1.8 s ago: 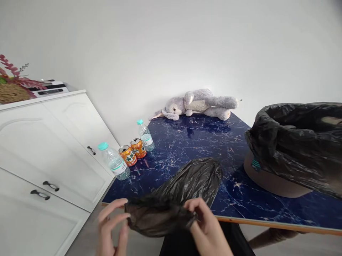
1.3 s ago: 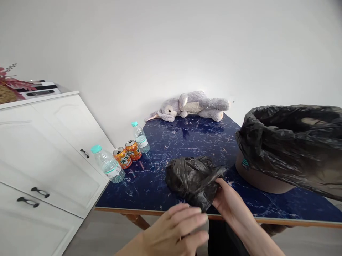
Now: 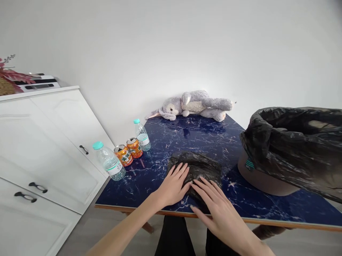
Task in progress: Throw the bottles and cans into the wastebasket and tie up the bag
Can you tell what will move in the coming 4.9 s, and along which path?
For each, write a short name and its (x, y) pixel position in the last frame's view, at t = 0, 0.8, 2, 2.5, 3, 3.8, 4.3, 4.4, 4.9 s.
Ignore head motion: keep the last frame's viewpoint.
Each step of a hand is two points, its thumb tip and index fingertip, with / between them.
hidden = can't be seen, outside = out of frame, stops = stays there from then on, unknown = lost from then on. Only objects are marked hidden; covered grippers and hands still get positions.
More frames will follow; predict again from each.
folded black plastic bag: (197, 172) (197, 176) (194, 158) (195, 157) (214, 146) (222, 138) stops
left hand: (192, 185)/(193, 168) (181, 179)/(180, 182) (166, 156)/(164, 155) (167, 160)/(167, 157) (167, 162)/(167, 159) (167, 162)/(167, 159) (167, 175)/(169, 176) (167, 175)/(168, 177) (165, 170)/(164, 171)
right hand: (195, 205)/(190, 183) (221, 177)/(219, 173) (196, 168)/(194, 158) (180, 175)/(188, 162) (203, 152)/(211, 148) (199, 157)/(202, 148) (195, 175)/(196, 163) stops

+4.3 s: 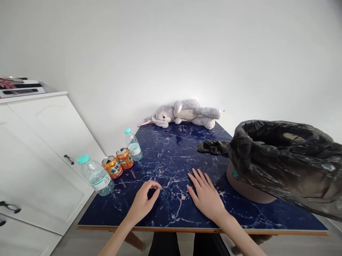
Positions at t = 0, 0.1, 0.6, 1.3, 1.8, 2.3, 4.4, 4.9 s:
left hand: (160, 188)/(161, 189) (159, 188)/(160, 190) (157, 183)/(156, 183) (155, 183)/(153, 182) (155, 185)/(154, 183) (154, 186)/(155, 185) (155, 194)/(157, 194) (155, 193)/(157, 194)

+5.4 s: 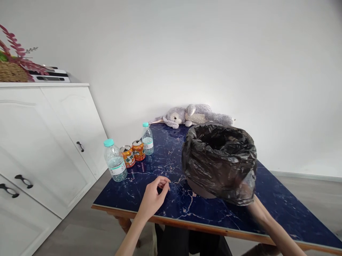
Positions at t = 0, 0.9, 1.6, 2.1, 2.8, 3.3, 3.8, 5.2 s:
clear bottle with teal cap: (115, 161) (115, 161) (115, 161) (115, 161) (115, 161) (111, 156) (192, 106) hidden
left hand: (169, 183)/(170, 184) (169, 182)/(171, 183) (169, 182)/(170, 183) (170, 181)/(170, 182) (124, 143)/(102, 133) (123, 144)/(93, 132) (229, 101)/(182, 56) (154, 126)/(152, 122)
right hand: (236, 185)/(227, 180) (231, 190)/(232, 196) (231, 190)/(231, 196) (231, 190)/(231, 196) (230, 189)/(227, 190) (230, 187)/(225, 188) (230, 186)/(229, 193) (230, 184)/(224, 187)

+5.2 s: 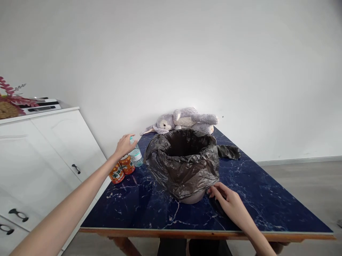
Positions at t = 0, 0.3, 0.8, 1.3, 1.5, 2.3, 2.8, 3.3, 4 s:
clear bottle with teal cap: (136, 154) (136, 152) (158, 118) (183, 147) (176, 149) (185, 153) stops
orange soda can: (127, 165) (127, 165) (127, 165) (127, 165) (127, 165) (127, 166) (134, 129) (168, 132) (172, 154)
left hand: (137, 140)/(136, 136) (136, 140)/(138, 137) (146, 108)/(138, 96) (193, 151)/(200, 141) (191, 147)/(196, 144) (134, 159)/(128, 155) (134, 130)/(124, 120) (170, 135)/(165, 121) (134, 136)/(130, 134)

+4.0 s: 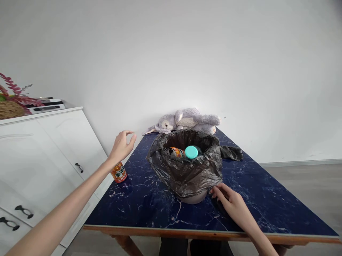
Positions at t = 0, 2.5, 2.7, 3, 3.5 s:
black bin liner: (186, 167) (179, 169) (175, 166) (174, 161) (170, 148)
right hand: (214, 188)/(211, 190) (216, 166)/(215, 167) (220, 151)/(223, 156) (221, 138)/(226, 138) (199, 118)/(207, 118)

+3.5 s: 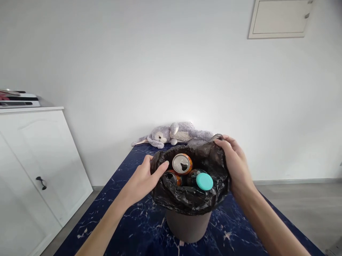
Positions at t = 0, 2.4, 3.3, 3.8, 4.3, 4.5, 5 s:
black bin liner: (191, 186) (178, 155) (178, 152) (176, 149) (171, 146) (173, 151) (174, 160)
right hand: (213, 140)/(219, 139) (228, 132)/(229, 137) (209, 139)/(197, 138) (215, 119)/(211, 123) (191, 125)/(195, 126) (164, 158)/(171, 120) (170, 153)/(158, 152)

